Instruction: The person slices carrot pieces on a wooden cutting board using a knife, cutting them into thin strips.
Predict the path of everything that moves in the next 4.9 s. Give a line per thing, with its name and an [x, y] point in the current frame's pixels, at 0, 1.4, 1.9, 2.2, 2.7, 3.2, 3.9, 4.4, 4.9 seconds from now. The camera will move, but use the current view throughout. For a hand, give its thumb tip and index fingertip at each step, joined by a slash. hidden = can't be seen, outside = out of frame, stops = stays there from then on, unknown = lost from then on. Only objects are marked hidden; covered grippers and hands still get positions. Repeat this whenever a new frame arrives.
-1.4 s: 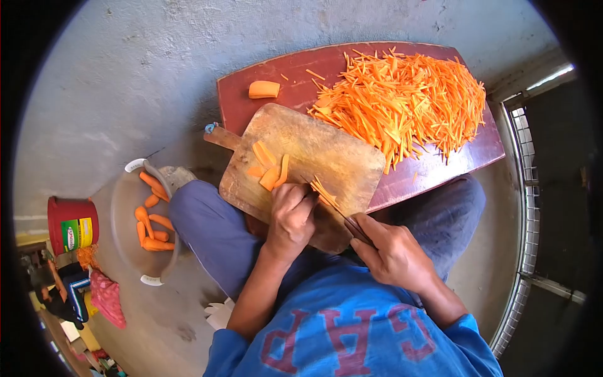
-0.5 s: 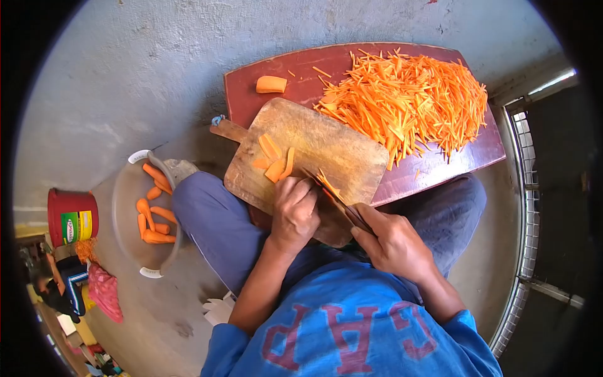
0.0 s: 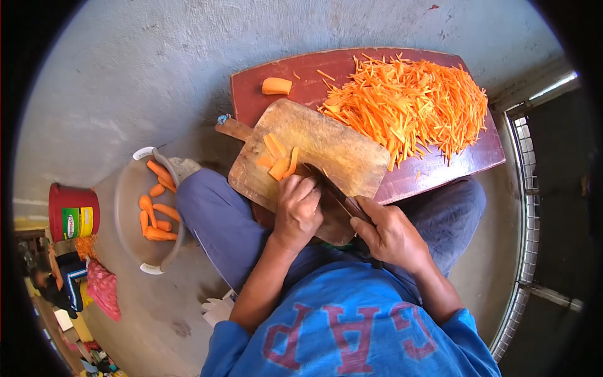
cleaver knife with dark blade: [337, 194] [347, 172] [346, 192] [354, 193] [348, 198] [337, 186] [342, 195] [341, 197] [356, 153]
narrow carrot slice: [293, 162] [301, 163] [313, 171] [327, 182] [327, 182] [330, 178] [333, 180] [336, 177] hidden
wide carrot slice: [280, 168] [280, 168] [280, 168] [280, 168] [280, 168] [280, 168] [280, 168] [284, 167] [317, 168]
left hand: [314, 198]/[319, 191] [309, 183]/[305, 168] [323, 192]/[325, 183] [326, 191]/[330, 184] [325, 200]/[331, 188] [326, 195]/[329, 190] [326, 191]/[327, 191] [288, 177]/[286, 168] [315, 175]/[315, 169]
right hand: [354, 228]/[355, 213] [366, 204]/[364, 188] [364, 223]/[362, 207] [372, 231]/[372, 212] [361, 236]/[367, 218] [352, 221]/[360, 210] [355, 229]/[359, 215] [365, 231]/[363, 217] [381, 187]/[378, 169]

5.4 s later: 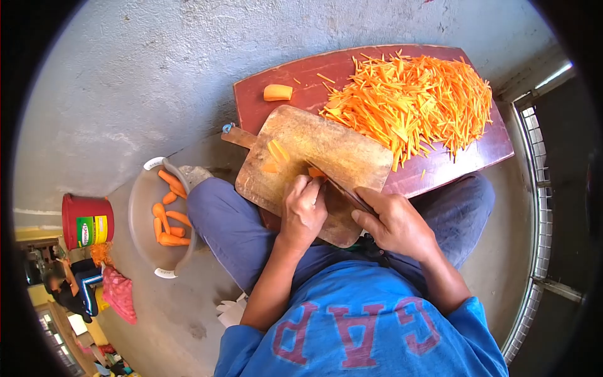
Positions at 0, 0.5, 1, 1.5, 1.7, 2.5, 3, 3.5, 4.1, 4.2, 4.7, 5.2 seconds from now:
cleaver knife with dark blade: [343, 190] [335, 191] [325, 182] [329, 187] [336, 196] [330, 194] [332, 195] [329, 191] [398, 127] stops
left hand: [319, 187]/[321, 179] [317, 188]/[323, 180] [317, 197]/[323, 178] [313, 196]/[321, 178] [315, 194]/[320, 177] [313, 194]/[318, 181] [313, 189]/[316, 183] [291, 185]/[293, 177] [333, 113]/[335, 100] [331, 111]/[334, 99] [336, 109]/[334, 94] [334, 102]/[337, 90]
right hand: [356, 216]/[356, 201] [354, 226]/[358, 208] [348, 216]/[345, 196] [349, 218]/[345, 198] [350, 221]/[347, 200] [349, 226]/[349, 206] [355, 222]/[358, 211] [355, 218]/[351, 200] [411, 159]/[406, 145] [410, 160]/[405, 146] [406, 164]/[404, 148] [407, 165]/[406, 147]

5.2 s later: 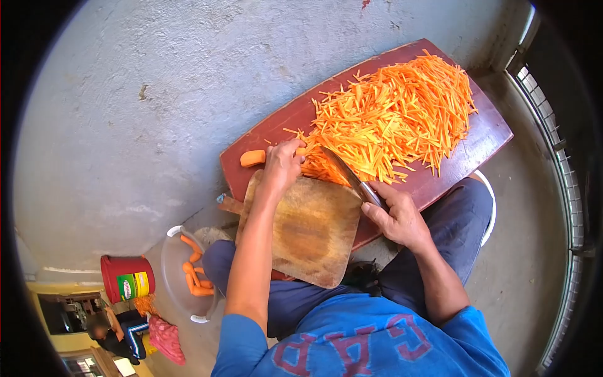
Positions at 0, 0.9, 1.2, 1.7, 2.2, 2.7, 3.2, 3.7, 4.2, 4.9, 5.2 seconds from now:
cleaver knife with dark blade: [348, 174] [317, 217] [316, 226] [320, 241] [311, 230] [312, 236] [312, 239] [313, 243] [301, 241] stops
short carrot piece: [301, 151] [302, 221] [306, 223] [313, 217] [312, 217] [312, 217] [308, 219] [302, 229] [297, 224] [298, 222] [287, 238]
left hand: [301, 154]/[300, 142] [300, 232]/[298, 221] [305, 236]/[303, 227] [312, 240]/[310, 234] [306, 234]/[308, 228] [303, 235]/[306, 225] [302, 235]/[304, 228] [297, 235]/[296, 230] [295, 239]/[298, 234] [292, 234]/[287, 236] [289, 232]/[284, 233]
right hand: [365, 208]/[366, 187] [340, 245]/[335, 225] [337, 254]/[337, 236] [335, 273]/[336, 255] [330, 261]/[330, 244] [329, 266]/[337, 255] [331, 264]/[335, 254] [332, 270]/[338, 259] [320, 268]/[323, 256] [317, 266]/[323, 255] [323, 269]/[326, 257]

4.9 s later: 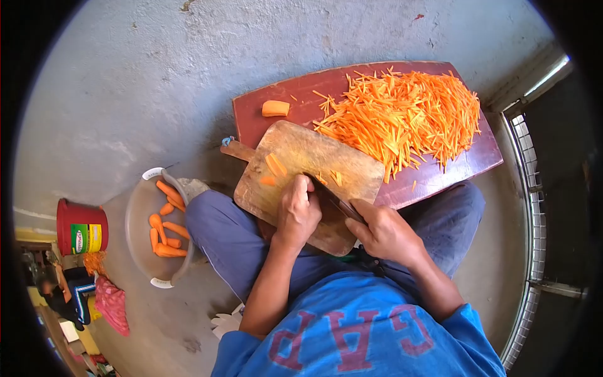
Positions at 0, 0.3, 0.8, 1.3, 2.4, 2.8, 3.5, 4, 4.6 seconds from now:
cleaver knife with dark blade: [334, 198] [336, 194] [378, 149] [351, 180] [344, 193] [348, 186] [336, 195] [333, 199] [329, 197]
small carrot slice: [268, 180] [268, 180] [268, 180] [280, 183] [314, 189] [326, 191] [313, 186] stops
left hand: [311, 191]/[308, 190] [307, 189]/[304, 188] [263, 177]/[258, 165] [283, 189]/[284, 183] [324, 193]/[326, 187] [324, 195]/[324, 185] [311, 194]/[315, 185] [305, 195]/[312, 181] [304, 192]/[304, 190]
right hand: [348, 223]/[353, 213] [356, 226]/[358, 215] [391, 172]/[392, 172] [368, 213]/[366, 195] [359, 225]/[359, 212] [367, 218]/[366, 205] [357, 228]/[357, 212] [348, 231]/[351, 214] [346, 225]/[345, 208]

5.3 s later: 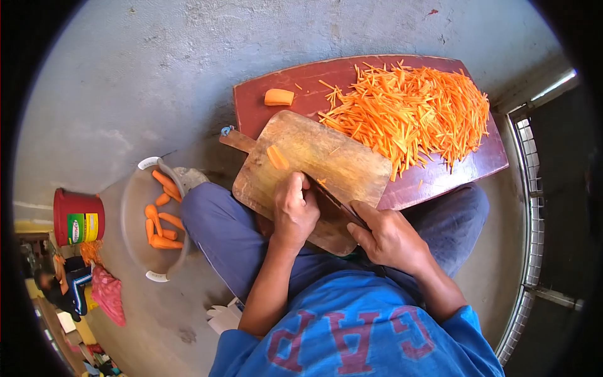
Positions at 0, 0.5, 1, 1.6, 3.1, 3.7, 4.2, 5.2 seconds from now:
cleaver knife with dark blade: [334, 201] [334, 203] [396, 138] [423, 139] [373, 168] [348, 187] [341, 181] [336, 184]
long flat carrot slice: [278, 157] [278, 157] [278, 157] [278, 157] [338, 181] [329, 174] stops
left hand: [305, 190]/[305, 187] [302, 182]/[299, 185] [322, 186]/[321, 187] [381, 142]/[390, 122] [339, 196]/[338, 181] [328, 195]/[333, 185] [325, 198]/[330, 188] [322, 194]/[325, 190]
right hand: [351, 229]/[350, 212] [359, 234]/[358, 219] [410, 166]/[409, 164] [432, 158]/[422, 152] [392, 200]/[383, 183] [364, 223]/[367, 207] [359, 214]/[360, 198] [353, 217]/[353, 200]

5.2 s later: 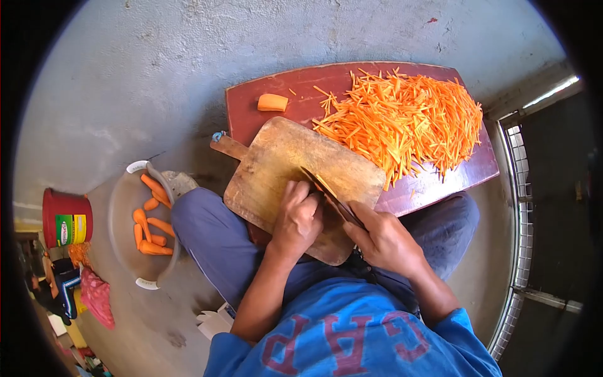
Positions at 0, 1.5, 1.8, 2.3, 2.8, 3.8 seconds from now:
cleaver knife with dark blade: [331, 196] [358, 209] [431, 154] [440, 141] [440, 147] [446, 140]
long flat carrot slice: [323, 186] [330, 191] [408, 138] hidden hidden hidden
left hand: [316, 204]/[319, 201] [321, 194]/[324, 185] [396, 133]/[406, 123] [411, 143]/[412, 118] [433, 129]/[434, 116] [406, 105]/[404, 99]
right hand: [348, 229]/[348, 212] [387, 210]/[368, 214] [446, 168]/[432, 161] [451, 164]/[438, 149] [460, 165]/[443, 152] [462, 157]/[451, 146]

